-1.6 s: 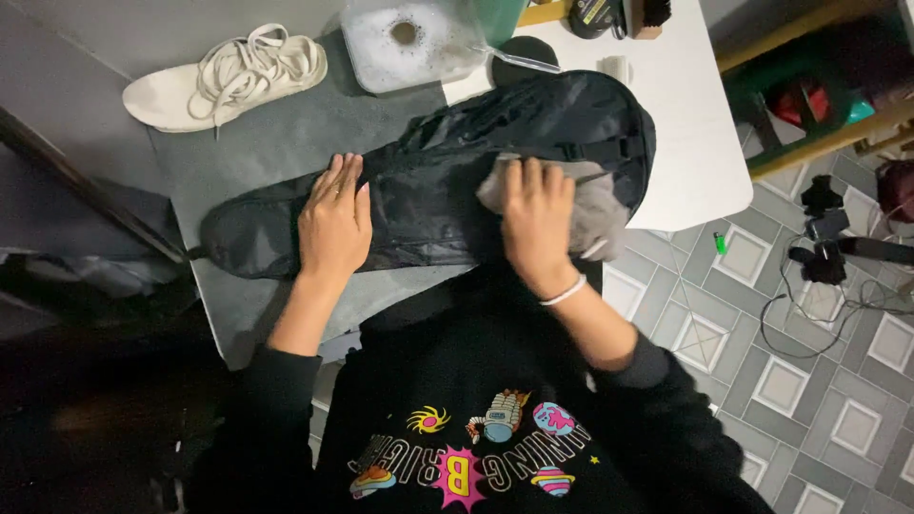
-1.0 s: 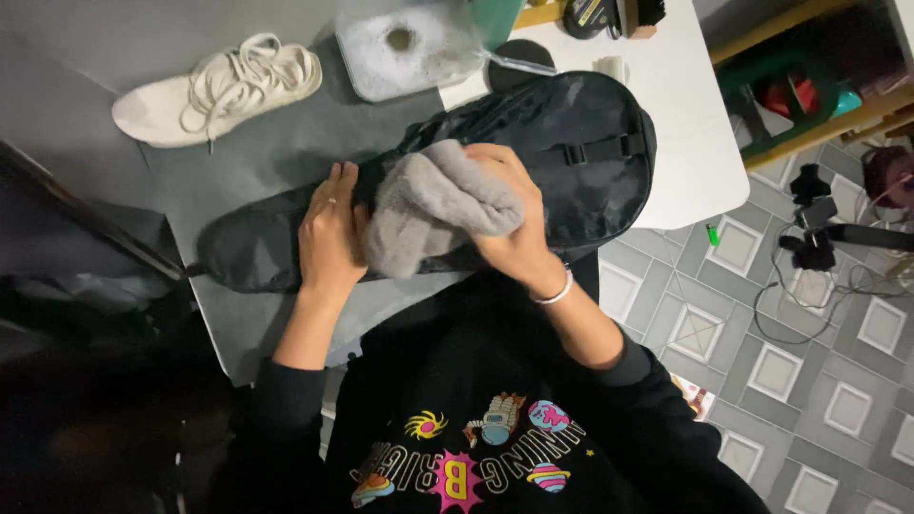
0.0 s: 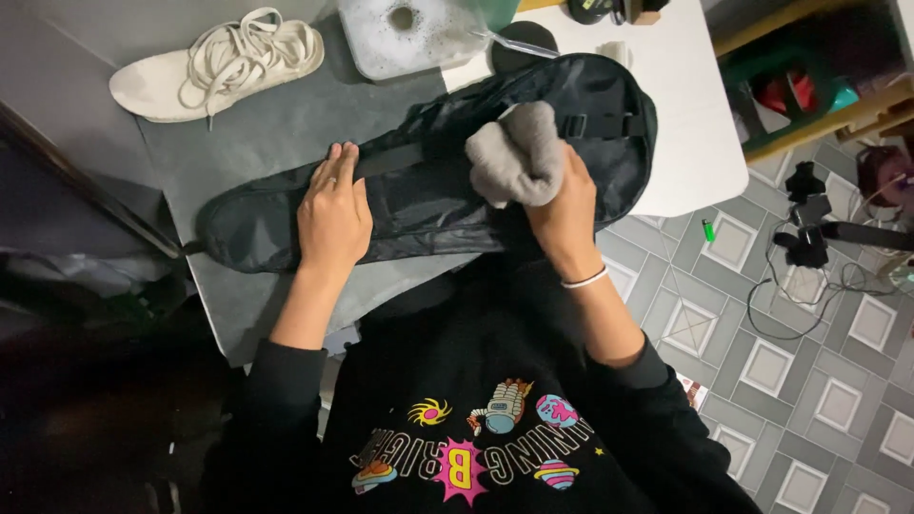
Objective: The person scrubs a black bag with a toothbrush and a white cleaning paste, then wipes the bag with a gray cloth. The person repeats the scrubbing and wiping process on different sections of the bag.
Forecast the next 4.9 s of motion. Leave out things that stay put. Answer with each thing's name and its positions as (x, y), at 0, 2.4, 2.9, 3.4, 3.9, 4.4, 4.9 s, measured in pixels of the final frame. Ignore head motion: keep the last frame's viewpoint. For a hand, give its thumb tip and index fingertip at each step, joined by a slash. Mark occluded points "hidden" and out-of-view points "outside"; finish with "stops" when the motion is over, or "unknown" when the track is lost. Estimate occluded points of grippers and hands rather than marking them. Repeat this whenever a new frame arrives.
gray cloth: (516, 154) (707, 94) stops
clear toothbrush: (517, 44) (517, 44) (524, 41) (508, 42) (466, 6) (471, 14) (455, 100)
left hand: (361, 176)/(355, 148) (548, 295)/(506, 188) (385, 184)/(359, 153) (406, 204)/(365, 157) (414, 214)/(375, 166) (415, 213)/(376, 166) (400, 213)/(364, 174)
right hand: (516, 172)/(536, 154) (580, 306)/(538, 225) (558, 38)/(556, 39) (536, 47)/(533, 44) (498, 19)/(490, 13) (486, 22)/(485, 18) (476, 122)/(479, 115)

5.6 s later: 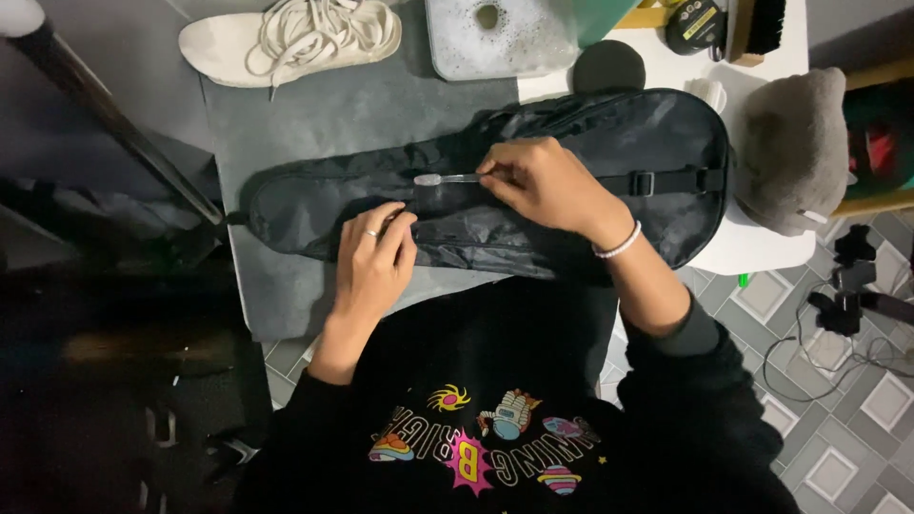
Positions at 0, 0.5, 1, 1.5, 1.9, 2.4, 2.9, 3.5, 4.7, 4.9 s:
clear toothbrush: (463, 178) (456, 198) (461, 211) (457, 203) (457, 217) (454, 182) (454, 195) (495, 114) (587, 226) (564, 228)
left hand: (408, 227)/(412, 219) (412, 225)/(408, 219) (405, 223)/(404, 210) (406, 218)/(404, 200) (405, 218)/(403, 202) (409, 219)/(407, 203) (421, 228)/(411, 208) (413, 225)/(409, 206) (549, 277)/(535, 223) (552, 278)/(527, 219)
right hand: (485, 179)/(483, 178) (475, 195)/(477, 194) (482, 196)/(481, 198) (479, 210)/(480, 216) (477, 208)/(476, 213) (473, 174)/(473, 181) (471, 194)/(470, 192) (506, 133)/(508, 134) (593, 257)/(597, 254) (579, 257)/(576, 259)

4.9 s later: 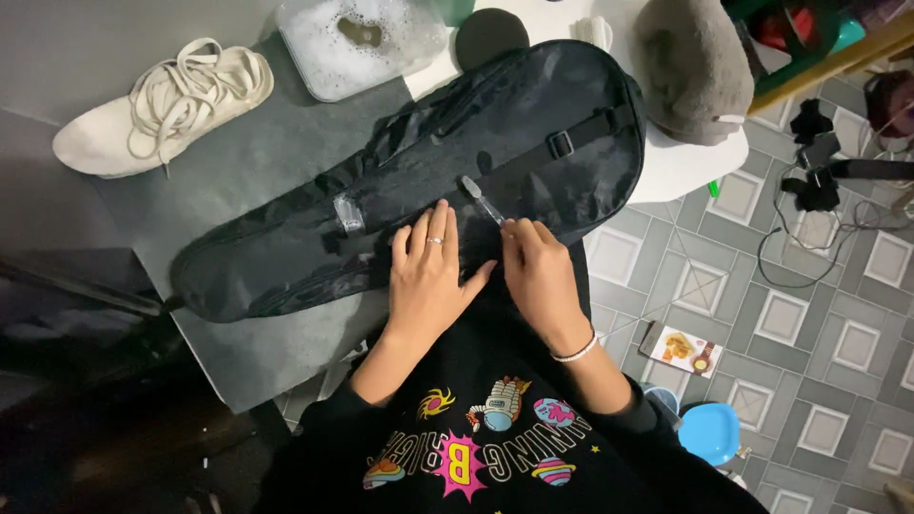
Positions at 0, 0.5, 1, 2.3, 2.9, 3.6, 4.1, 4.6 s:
clear toothbrush: (490, 208) (495, 214) (524, 204) (555, 188) (567, 189) (512, 212) (446, 76) (439, 47)
left hand: (494, 261)/(451, 212) (503, 260)/(451, 205) (479, 251)/(452, 204) (471, 233)/(453, 205) (469, 234)/(452, 206) (465, 232)/(446, 211) (449, 235)/(443, 210) (426, 228)/(433, 216)
right hand: (513, 231)/(511, 234) (520, 233)/(518, 241) (536, 229)/(533, 237) (570, 204)/(566, 216) (580, 209)/(576, 216) (525, 232)/(527, 236) (480, 103)/(482, 103) (450, 60)/(455, 61)

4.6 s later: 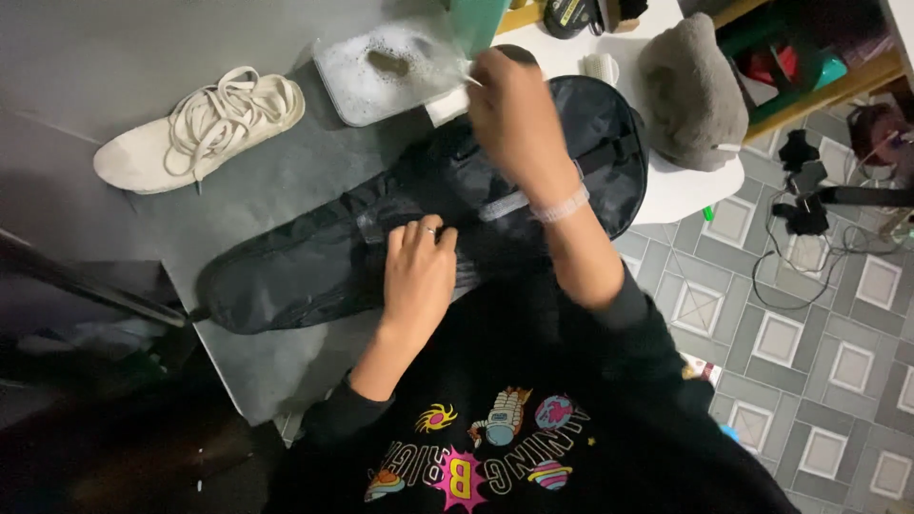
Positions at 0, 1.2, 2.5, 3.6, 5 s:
clear toothbrush: (464, 77) (481, 253) (497, 256) (536, 233) (521, 239)
left hand: (444, 243)/(451, 231) (428, 243)/(424, 242) (429, 255)/(423, 249) stops
right hand: (473, 88)/(478, 90) (494, 272)/(494, 283) (501, 281)/(501, 287) (530, 262)/(531, 276) (537, 258)/(545, 274)

